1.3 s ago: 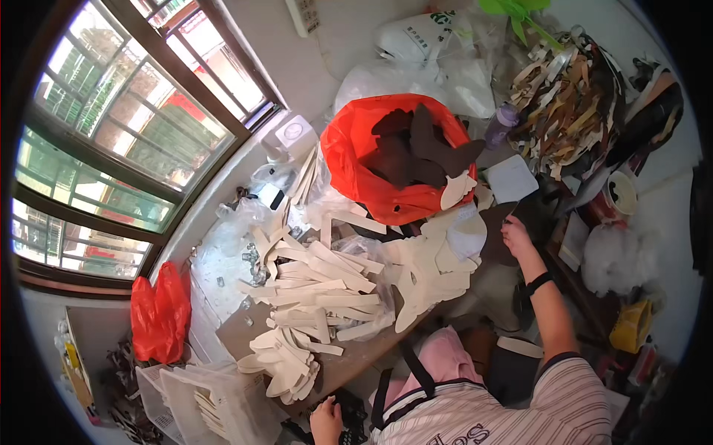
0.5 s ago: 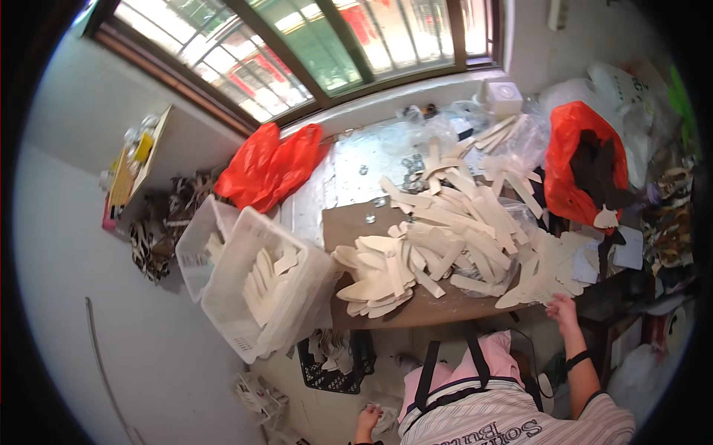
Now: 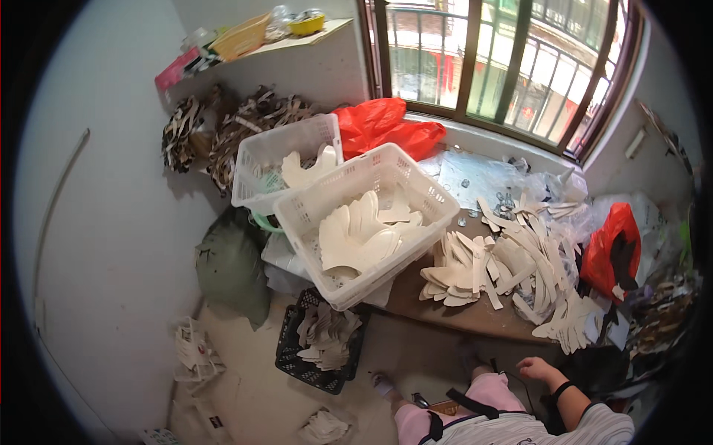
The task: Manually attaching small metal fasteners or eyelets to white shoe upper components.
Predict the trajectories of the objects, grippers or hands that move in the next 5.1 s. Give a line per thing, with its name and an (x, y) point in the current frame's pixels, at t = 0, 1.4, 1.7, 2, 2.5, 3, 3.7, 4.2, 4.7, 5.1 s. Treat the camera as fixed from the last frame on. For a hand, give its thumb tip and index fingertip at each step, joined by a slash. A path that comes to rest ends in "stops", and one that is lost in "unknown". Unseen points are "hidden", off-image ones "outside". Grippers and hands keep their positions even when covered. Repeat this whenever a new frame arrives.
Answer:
cream shoe upper with strap and buckle: (477, 270) (477, 270) (477, 270) (477, 270) (477, 270) (477, 270) (477, 270) (464, 278) (460, 292) (467, 295)
left hand: (390, 436)/(389, 436) (384, 427)/(377, 426) (394, 391)/(382, 382) (411, 355)/(406, 341) (445, 376)/(445, 363) (445, 393)/(447, 380) (468, 316)/(467, 308) (457, 298)/(453, 284) (440, 309)/(442, 301) (453, 319)/(457, 313)
right hand: (521, 372)/(518, 368) (521, 419)/(518, 420) (503, 379)/(507, 367) (496, 385)/(500, 375) (514, 381)/(515, 377) (469, 375)/(461, 368) (510, 301)/(506, 296) (501, 333)/(497, 328) (476, 320)/(474, 310) (472, 309)/(475, 296)

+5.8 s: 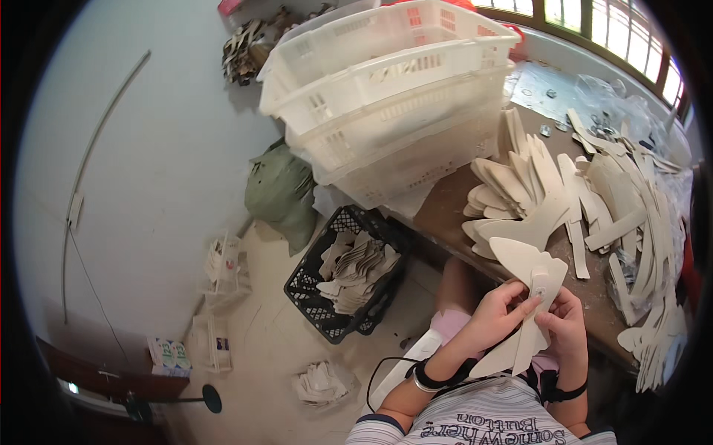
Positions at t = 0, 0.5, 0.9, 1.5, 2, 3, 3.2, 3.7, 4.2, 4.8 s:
cream shoe upper with strap and buckle: (533, 306) (482, 318) (476, 316) (330, 287) hidden hidden hidden hidden hidden hidden
cream strap: (578, 248) (578, 248) (578, 248) (578, 248) (578, 248) (578, 248) (578, 248) (578, 248) (575, 247) (568, 287)
pile of cream straps: (629, 206) (629, 206) (629, 206) (629, 206) (629, 206) (644, 201) (649, 202) (650, 210) stops
left hand: (536, 302)/(538, 290) (481, 307)/(485, 301) (468, 297)/(475, 295) (325, 273)/(327, 275) (526, 286)/(533, 268) (554, 278)/(556, 259) (556, 272)/(557, 253) (555, 278)/(560, 262) (574, 267)/(578, 248) (526, 311)/(526, 289)
right hand: (538, 318)/(537, 289) (493, 329)/(489, 310) (486, 329)/(482, 310) (507, 331)/(496, 321) (634, 328)/(640, 313) (642, 231)/(636, 212) (652, 227)/(645, 213) (590, 255)/(603, 247) (604, 266)/(603, 257) (592, 304)/(595, 292)

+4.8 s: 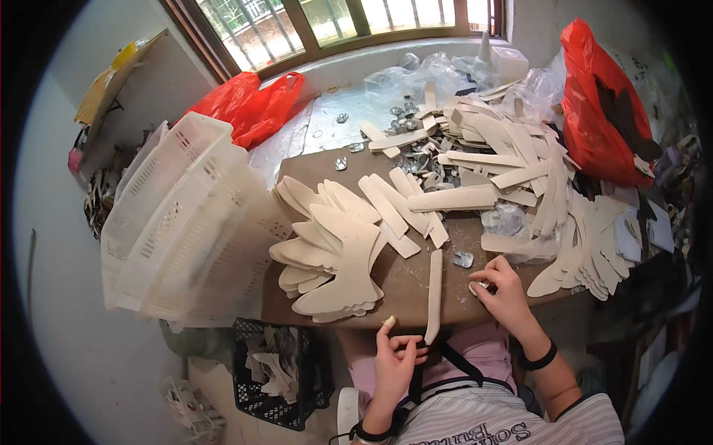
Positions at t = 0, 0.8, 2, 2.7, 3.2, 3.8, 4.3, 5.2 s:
cream strap: (435, 295) (422, 321) (427, 340) (419, 342) (404, 360) (428, 337) (441, 338) (435, 343)
small metal buckle: (479, 287) (492, 297) (439, 335) (425, 349) (419, 363) (411, 367) (409, 366) (429, 368)
left hand: (404, 339)/(393, 320) (422, 313)/(421, 299) (423, 346)/(420, 331) (422, 362)/(408, 344) (413, 373)/(399, 361) (415, 379)/(407, 355) (395, 363)/(407, 359) (425, 373)/(419, 368)
right hand: (478, 288)/(473, 277) (489, 303)/(485, 292) (442, 337)/(442, 325) (428, 349)/(425, 334) (418, 371)/(412, 360) (417, 367)/(415, 349) (417, 372)/(423, 365) (428, 372)/(432, 358)

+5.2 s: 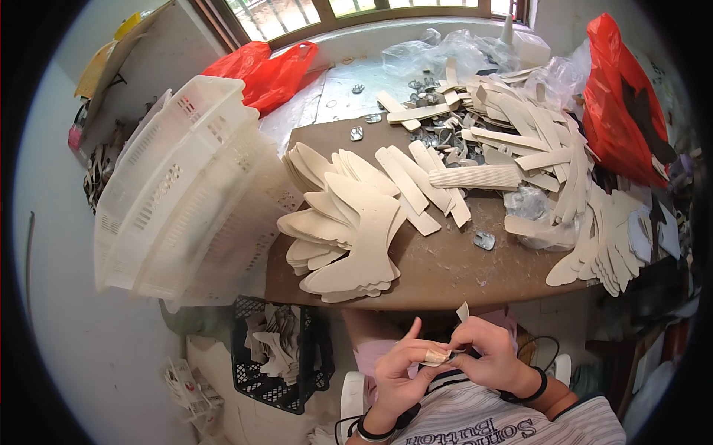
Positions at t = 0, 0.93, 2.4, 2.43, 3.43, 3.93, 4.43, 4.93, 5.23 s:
cream strap: (457, 328) (439, 338) (462, 342) (461, 342) (459, 342) (457, 334) (461, 338) (471, 331) (466, 329)
small metal buckle: (448, 355) (435, 358) (479, 312) (477, 313) (477, 329) (464, 327) (466, 333) (475, 325) (469, 322)
cream shoe upper piece: (371, 240) (371, 240) (316, 233) (310, 237) (422, 318) (433, 324) (439, 324) (454, 326) (450, 320)
left hand: (443, 360)/(438, 355) (440, 370)/(423, 360) (331, 246)/(324, 235) (328, 248)/(316, 235) (432, 340)/(427, 329) (435, 341)/(412, 330) (444, 344)/(424, 336) (451, 335)/(449, 320) (450, 336)/(450, 321)
right hand: (446, 359)/(452, 344) (439, 362)/(444, 352) (482, 317)/(478, 305) (481, 318)/(476, 305) (471, 334)/(474, 320) (461, 333)/(463, 323) (467, 335)/(469, 323) (473, 321)/(468, 313) (470, 323)/(466, 315)

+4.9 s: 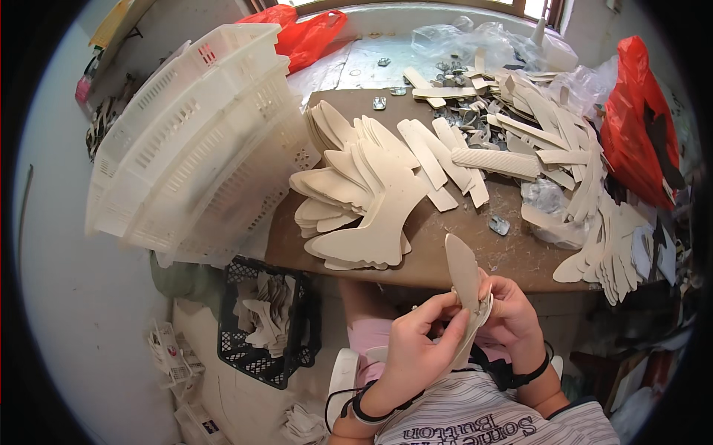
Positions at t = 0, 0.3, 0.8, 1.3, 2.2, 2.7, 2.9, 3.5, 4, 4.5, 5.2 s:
cream strap: (482, 314) (478, 311) (471, 310) hidden hidden hidden hidden hidden hidden hidden (501, 289)
small metal buckle: (487, 308) (482, 304) (475, 308) hidden hidden hidden hidden hidden hidden hidden (500, 272)
cream shoe upper piece: (467, 306) (464, 300) (462, 305) (449, 344) (452, 362) (454, 363) (455, 360) (449, 362) (446, 370) (442, 370) (504, 272)
left hand: (463, 315)/(463, 300) (463, 317)/(463, 301) (465, 327)/(455, 315) (459, 345)/(456, 328) (454, 374)/(446, 364) (450, 380)/(444, 374) (443, 379)/(445, 370) (445, 374)/(446, 369) (446, 393)/(439, 392) (442, 392)/(441, 397) (475, 301)/(473, 283)
right hand: (484, 304)/(480, 295) (482, 305)/(478, 297) (476, 313)/(475, 297) (474, 338)/(477, 318) (474, 363)/(469, 357) (469, 367)/(470, 362) (467, 374)/(469, 369) (471, 383)/(463, 381) (477, 387)/(465, 381) (461, 392)/(460, 377) (508, 260)/(508, 239)

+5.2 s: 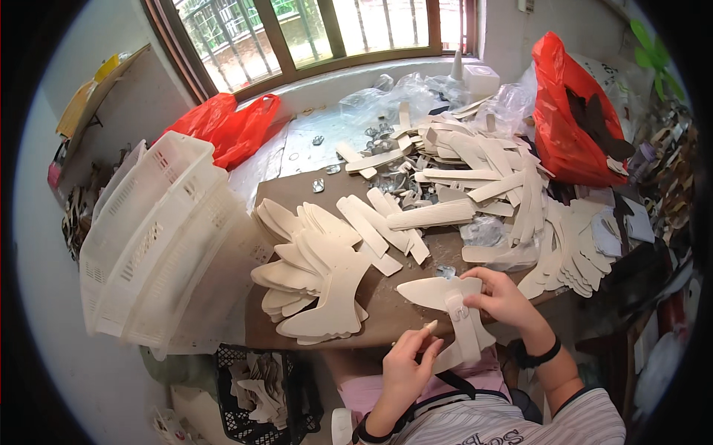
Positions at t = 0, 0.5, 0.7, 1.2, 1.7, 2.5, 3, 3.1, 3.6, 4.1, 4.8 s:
cream strap: (463, 327) (431, 316) (426, 294) (449, 298) stops
small metal buckle: (460, 313) (436, 299) (426, 282) (436, 283) stops
cream shoe upper piece: (462, 311) (446, 300) (432, 285) (443, 287) stops
small metal buckle: (446, 271) (458, 274) (467, 255) (446, 355) (436, 352) (409, 378) (419, 370) (419, 370) (426, 367) (471, 232) hidden
cream shoe upper piece: (339, 289) (339, 289) (339, 289) (345, 271) (337, 272) (250, 344) (390, 360) (395, 359) (401, 353) (338, 283) (329, 276)
left hand: (442, 343)/(436, 328) (460, 334)/(455, 315) (455, 323)/(448, 304) (355, 297)/(335, 281) (349, 296)/(321, 283) (269, 346)/(267, 344) (395, 375)/(393, 364) (398, 375)/(397, 366) (399, 369)/(387, 364) (338, 289)/(317, 272) (337, 294)/(292, 278)
right hand: (464, 300)/(461, 281) (462, 279)/(454, 269) (466, 266)/(465, 255) (451, 352)/(434, 343) (440, 354)/(430, 341) (418, 370)/(408, 364) (429, 364)/(424, 358) (432, 364)/(429, 358) (439, 361)/(437, 355) (469, 233)/(471, 229) (442, 239)/(446, 235)

